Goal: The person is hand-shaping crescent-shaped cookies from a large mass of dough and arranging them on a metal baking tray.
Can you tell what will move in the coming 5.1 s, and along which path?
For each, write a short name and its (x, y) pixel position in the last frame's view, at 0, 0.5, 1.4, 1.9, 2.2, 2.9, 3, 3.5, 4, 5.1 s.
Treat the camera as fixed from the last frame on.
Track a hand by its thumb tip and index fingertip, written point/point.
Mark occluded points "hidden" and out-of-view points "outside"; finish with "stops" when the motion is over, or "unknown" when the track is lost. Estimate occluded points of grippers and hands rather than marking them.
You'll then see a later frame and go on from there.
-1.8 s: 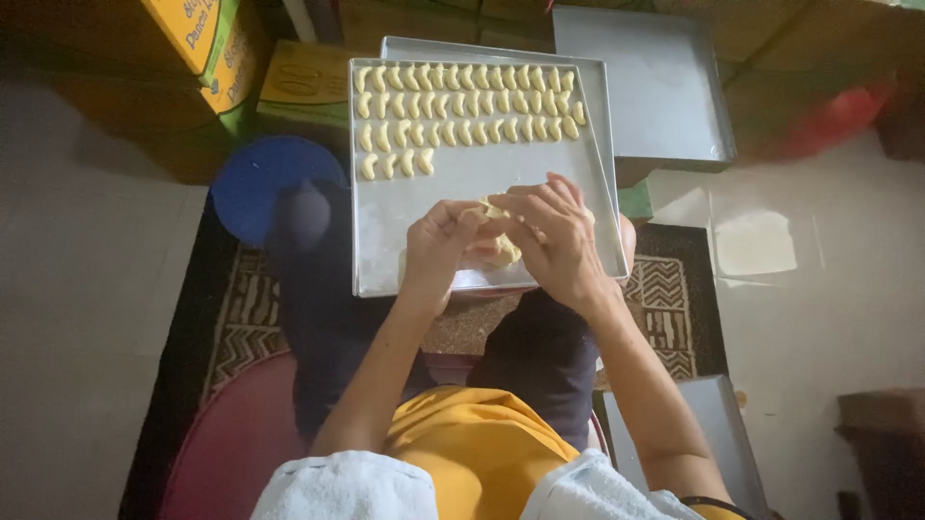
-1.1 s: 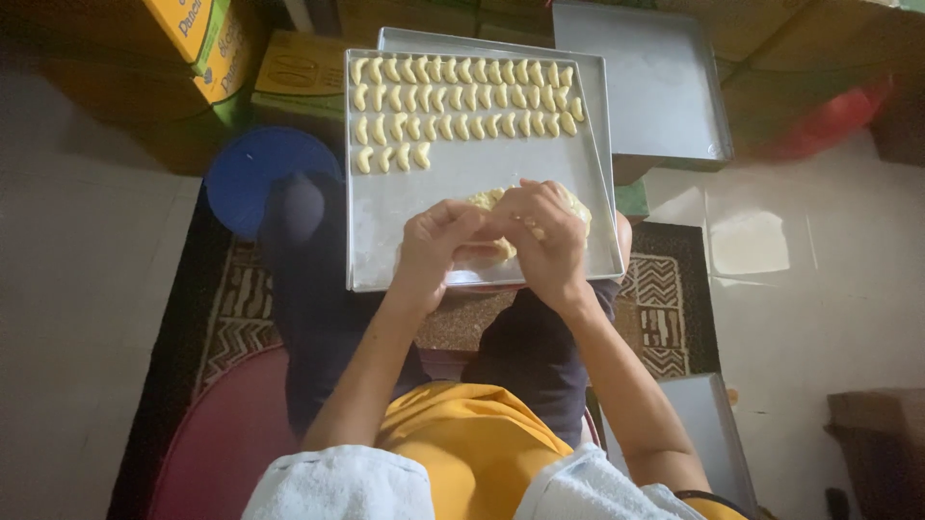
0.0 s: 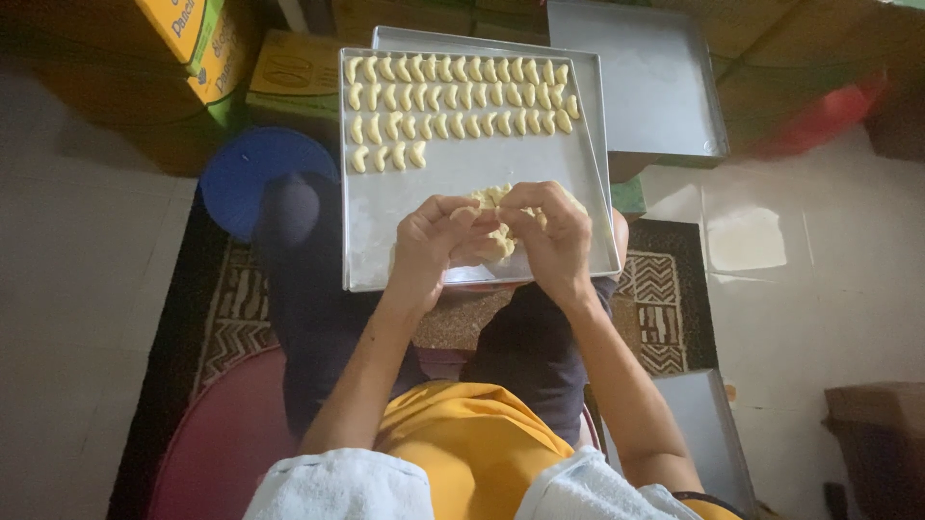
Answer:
small crescent dough piece: (467, 214) (471, 211) (447, 224) (433, 231) (426, 233) (406, 238) (403, 238) (419, 226) hidden (477, 212)
left hand: (472, 212)/(478, 210) (475, 204)/(487, 222) (458, 187)/(503, 204) (380, 167)/(448, 139) (370, 165)/(440, 133) (372, 159)/(454, 131) (362, 160)/(433, 130) (371, 164)/(445, 131) (371, 165)/(448, 134) (463, 203)/(479, 208)
right hand: (500, 208)/(501, 204) (479, 223)/(474, 213) (484, 216)/(474, 197) (452, 273)/(426, 209) (437, 278)/(414, 203) (451, 278)/(423, 218) (451, 313)/(418, 244) (447, 285)/(426, 203) (462, 324)/(421, 238) (481, 220)/(484, 203)

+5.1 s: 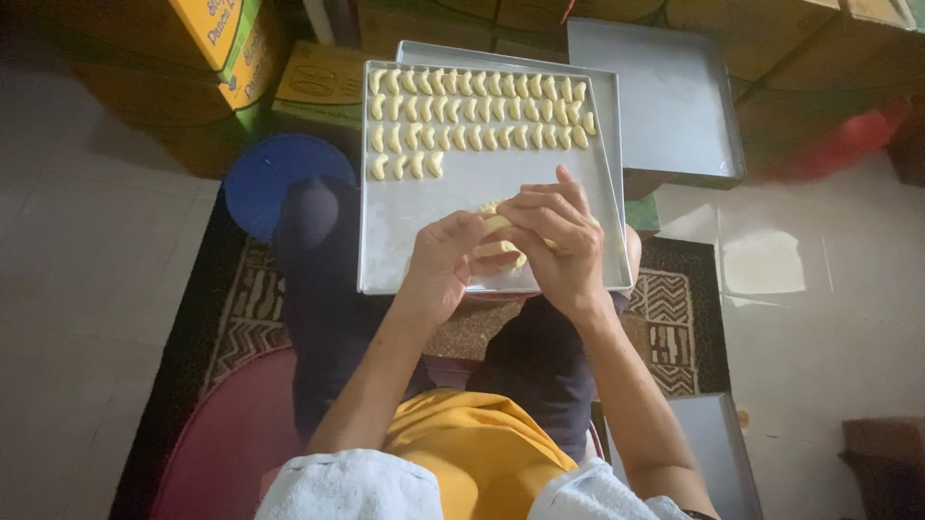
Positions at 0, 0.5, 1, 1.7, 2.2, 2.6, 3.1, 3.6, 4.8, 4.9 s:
small crescent dough piece: (494, 222) (486, 214) (458, 160) stops
small crescent dough piece: hidden hidden hidden hidden hidden hidden (508, 202) (506, 197) (474, 214) (474, 216)
left hand: (480, 213)/(496, 219) (478, 213)/(493, 221) (473, 227)/(477, 209) (471, 228)/(481, 217) (470, 225)/(482, 211) (471, 226)/(479, 212) (471, 226)/(479, 213) (482, 223)/(486, 202) (475, 216)/(474, 197) (481, 219)/(478, 202)
right hand: (497, 231)/(501, 215) (485, 220)/(487, 207) (461, 158)/(461, 150) (455, 161)/(451, 149) (521, 239)/(513, 208) (520, 211)/(511, 212) (512, 211)/(504, 207) (509, 204)/(500, 191) (510, 219)/(512, 212) (517, 223)/(514, 216)

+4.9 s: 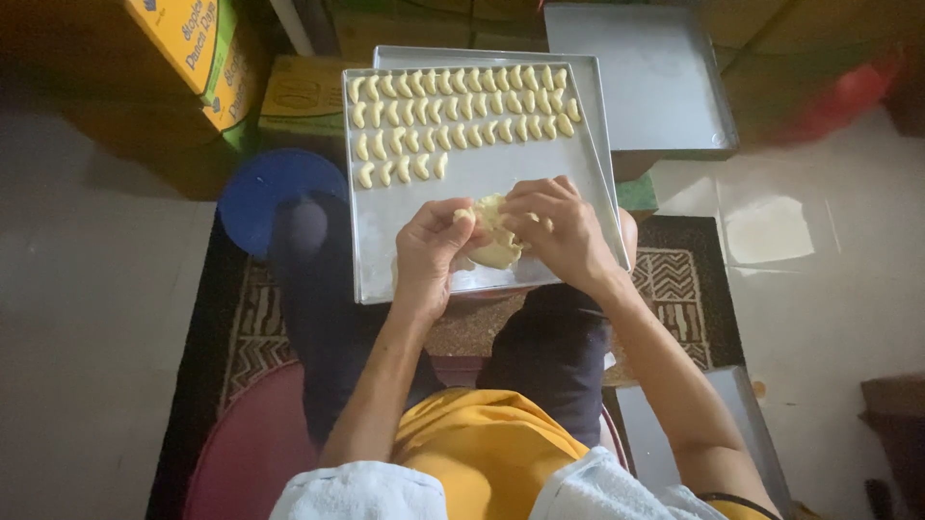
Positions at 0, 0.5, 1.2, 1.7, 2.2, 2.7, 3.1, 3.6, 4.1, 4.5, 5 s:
small crescent dough piece: (464, 217) (472, 214) (473, 218) (466, 218) (466, 220) (481, 218) hidden hidden hidden (422, 253) hidden
left hand: (471, 220)/(467, 203) (474, 215)/(477, 197) (473, 219)/(471, 206) (481, 219)/(476, 208) (479, 221)/(474, 211) (488, 219)/(491, 223) (466, 212)/(480, 235) (377, 186)/(439, 156) (371, 189)/(442, 156) (363, 186)/(433, 150) (375, 194)/(444, 157)
right hand: (508, 220)/(504, 214) (484, 225)/(478, 212) (471, 233)/(472, 208) (485, 224)/(478, 214) (523, 204)/(514, 200) (488, 231)/(483, 221) (479, 236)/(475, 220) (433, 302)/(413, 238) (447, 313)/(419, 245) (450, 331)/(415, 248) (459, 308)/(419, 237)

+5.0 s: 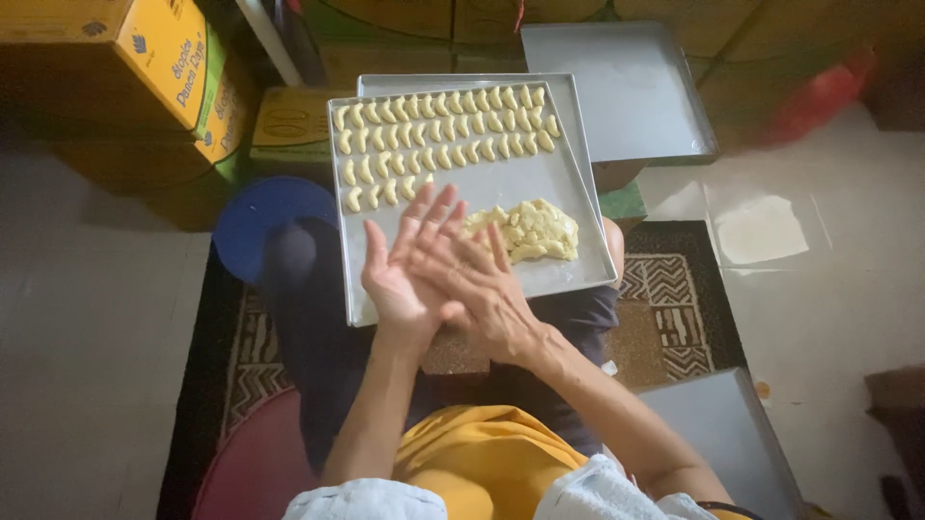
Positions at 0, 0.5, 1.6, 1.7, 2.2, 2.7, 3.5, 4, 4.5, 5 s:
small crescent dough piece: hidden hidden (418, 275) (421, 272) (437, 262) (451, 247) (439, 185) stops
left hand: (360, 220)/(427, 181) (350, 218)/(419, 177) (362, 222)/(423, 186) (376, 227)/(436, 193) (402, 224)/(447, 197) (445, 241)/(458, 240) (423, 249)/(430, 246) stops
right hand: (447, 327)/(406, 258) (440, 345)/(401, 268) (432, 349)/(404, 267) (439, 335)/(406, 261) (452, 268)/(444, 255) (459, 249)/(456, 232) (442, 186)/(439, 178) (430, 184)/(424, 182) (432, 186)/(429, 184) (455, 180)/(446, 180)

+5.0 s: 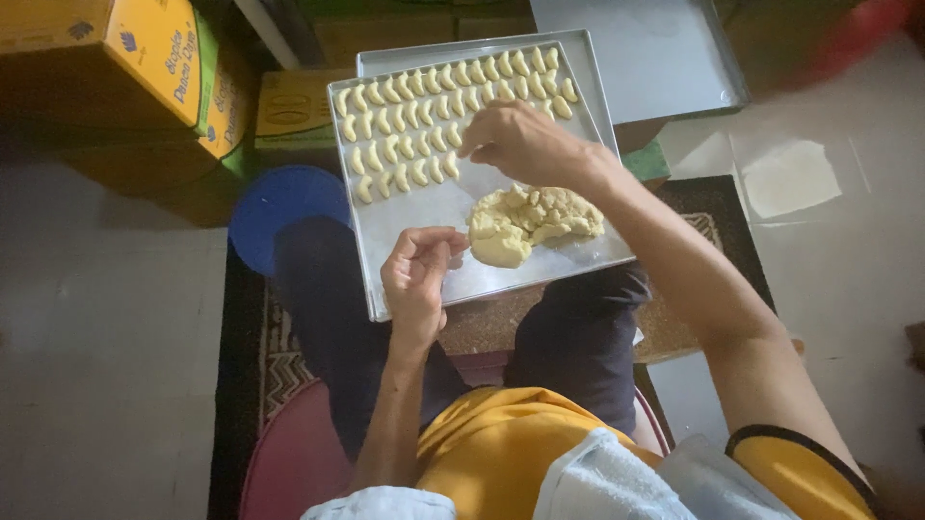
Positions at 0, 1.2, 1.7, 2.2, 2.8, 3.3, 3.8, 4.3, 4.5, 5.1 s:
small crescent dough piece: hidden hidden hidden (530, 183) (526, 179) (510, 177) hidden hidden hidden hidden
left hand: (447, 240)/(452, 233) (448, 239)/(455, 230) (450, 239)/(457, 229) (452, 237)/(456, 226) (451, 239)/(458, 229) (420, 214)/(440, 194) (400, 195)/(441, 158) (408, 195)/(455, 158) (392, 191)/(442, 149) (405, 192)/(454, 151)
right hand: (469, 159)/(459, 159) (515, 193)/(511, 190) (515, 189)/(506, 187) (527, 196)/(516, 184) (526, 190)/(513, 185) (510, 181)/(504, 167) (446, 259)/(443, 247) (448, 265)/(449, 252) (446, 284)/(434, 256) (468, 329)/(424, 244)

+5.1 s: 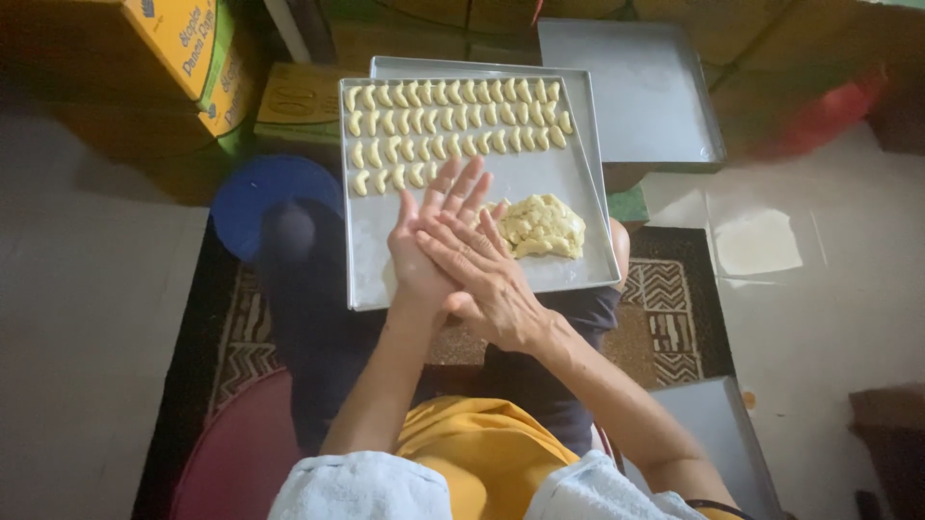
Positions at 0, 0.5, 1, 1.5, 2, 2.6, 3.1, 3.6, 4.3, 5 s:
small crescent dough piece: hidden hidden hidden (427, 259) (444, 255) (475, 228) (470, 226) (468, 210) (459, 167) (462, 166)
left hand: (401, 185)/(453, 153) (386, 181)/(442, 147) (389, 189)/(453, 155) (366, 191)/(431, 152) (392, 192)/(453, 161) (462, 217)/(471, 226) (463, 216)/(472, 228) (454, 217)/(465, 221) (445, 236)/(456, 230) (451, 240)/(456, 230)
right hand: (446, 319)/(413, 235) (450, 338)/(416, 251) (457, 317)/(429, 230) (462, 332)/(430, 253) (452, 263)/(447, 238) (480, 235)/(478, 218) (475, 231)/(469, 225) (478, 205)/(473, 199) (454, 170)/(454, 161) (476, 159)/(475, 152)

